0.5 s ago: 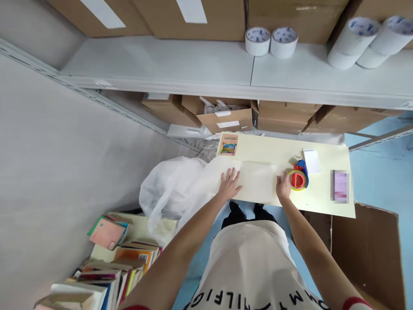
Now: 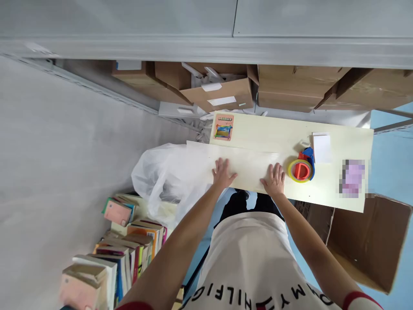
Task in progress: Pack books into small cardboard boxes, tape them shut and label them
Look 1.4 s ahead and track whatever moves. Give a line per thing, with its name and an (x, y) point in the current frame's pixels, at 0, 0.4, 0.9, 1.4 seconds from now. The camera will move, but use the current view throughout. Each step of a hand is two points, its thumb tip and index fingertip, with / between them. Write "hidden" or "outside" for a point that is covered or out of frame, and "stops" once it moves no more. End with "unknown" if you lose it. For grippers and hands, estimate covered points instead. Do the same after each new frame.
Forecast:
white foam wrapping sheet: (237, 166) (240, 167) (224, 165) (224, 165)
left hand: (235, 174)/(227, 160) (229, 170)/(221, 159) (219, 138)/(216, 133) unknown
right hand: (261, 178)/(270, 165) (262, 179)/(273, 165) (227, 143)/(240, 133) (227, 137)/(232, 130)

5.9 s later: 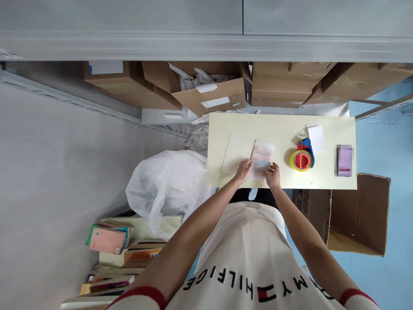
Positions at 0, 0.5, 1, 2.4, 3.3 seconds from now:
small peach picture book: (261, 160) (268, 160) (251, 160) (225, 132) (225, 132)
white foam wrapping sheet: (250, 160) (261, 160) (251, 160) (225, 132) (225, 132)
left hand: (254, 160)/(254, 165) (263, 166)/(263, 168) (243, 163)/(244, 165) (233, 175)/(229, 168) outside/(177, 304)
right hand: (264, 170)/(271, 163) (267, 170)/(271, 164) (258, 174)/(263, 166) (251, 173)/(250, 167) (181, 295)/(184, 280)

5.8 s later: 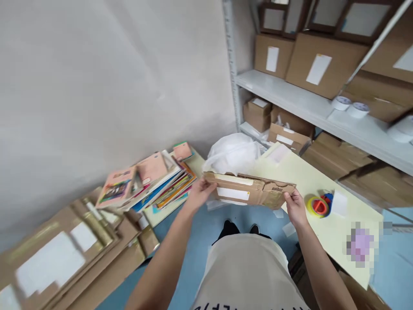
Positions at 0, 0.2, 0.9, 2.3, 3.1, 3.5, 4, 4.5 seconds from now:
small cardboard box: (248, 190) (274, 187) (290, 169) (292, 172) (291, 181) stops
left hand: (220, 184)/(216, 180) (251, 171)/(246, 166) (279, 156)/(277, 155) (280, 166)/(280, 159) (280, 170)/(285, 163) (285, 165)/(288, 163) (276, 174)/(279, 170) (283, 181)/(288, 177)
right hand: (284, 191)/(282, 187) (307, 194)/(305, 191) (307, 182)/(319, 183) (299, 186)/(304, 182) (304, 192)/(308, 186) (308, 185)/(310, 181) (299, 195)/(302, 189) (299, 192)/(303, 187)

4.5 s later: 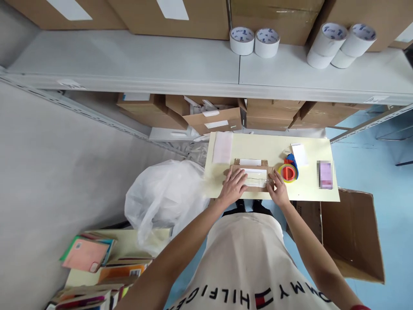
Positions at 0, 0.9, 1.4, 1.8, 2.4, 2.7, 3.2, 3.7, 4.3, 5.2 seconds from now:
blue and orange tape dispenser: (288, 170) (292, 173) (269, 167) (265, 172) (271, 177) (268, 178) (260, 178) (260, 180) (290, 175) (285, 174)
left hand: (246, 186)/(248, 176) (245, 185)/(248, 175) (245, 186)/(251, 174) (243, 170)/(243, 163) (225, 171)/(219, 170) (215, 177)/(213, 175) (231, 182)/(224, 173) (245, 199)/(230, 169) (241, 193)/(240, 163) (274, 191)/(274, 177)
right hand: (268, 184)/(267, 175) (294, 174)/(295, 173) (276, 165)/(273, 164) (271, 171)/(270, 168) (271, 175)/(276, 177) (271, 176)/(275, 177) (264, 177)/(268, 176) (265, 178)/(269, 176) (293, 173)/(298, 173) (285, 176)/(290, 176)

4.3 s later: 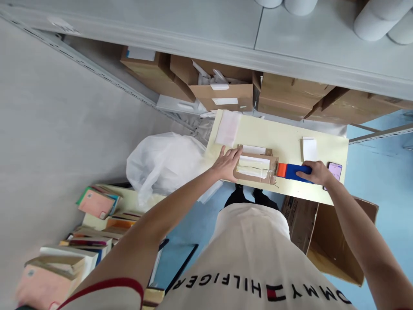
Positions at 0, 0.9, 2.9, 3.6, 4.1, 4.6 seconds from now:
blue and orange tape dispenser: (294, 172) (287, 169) (302, 181) stops
left hand: (238, 180)/(242, 149) (273, 184)/(276, 170) (235, 179)/(236, 164) (235, 151)/(230, 142) (242, 178)/(240, 150) (247, 173)/(241, 148)
right hand: (297, 171)/(302, 172) (287, 171)/(292, 172) (264, 188)/(272, 175) (283, 176)/(287, 164) (274, 181)/(273, 167) (283, 159)/(279, 151)

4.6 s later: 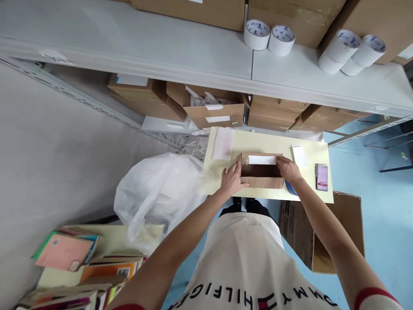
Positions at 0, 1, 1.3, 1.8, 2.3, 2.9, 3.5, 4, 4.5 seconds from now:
small peach picture book: (223, 143) (223, 143) (223, 143) (224, 143) (227, 136) (264, 165) (257, 165) hidden hidden
white foam wrapping sheet: (223, 143) (223, 143) (223, 143) (224, 143) (227, 134) (264, 165) (257, 165) hidden hidden
small cardboard box: (261, 171) (265, 165) (266, 165) (264, 167) (262, 165) (261, 167) (258, 168) (251, 169) (250, 171)
left hand: (249, 184)/(240, 161) (251, 179)/(243, 157) (249, 177)/(241, 156) (223, 151)/(215, 146) (210, 137)/(211, 133) (257, 161)/(260, 158) (244, 191)/(248, 161) (232, 172)/(232, 166) (231, 168)/(231, 156)
right hand: (280, 166)/(275, 160) (271, 176)/(268, 166) (275, 178)/(286, 158) (272, 179)/(285, 159) (269, 179)/(282, 159) (272, 179)/(282, 157) (275, 188)/(273, 163) (272, 176)/(267, 170) (269, 177)/(265, 171)

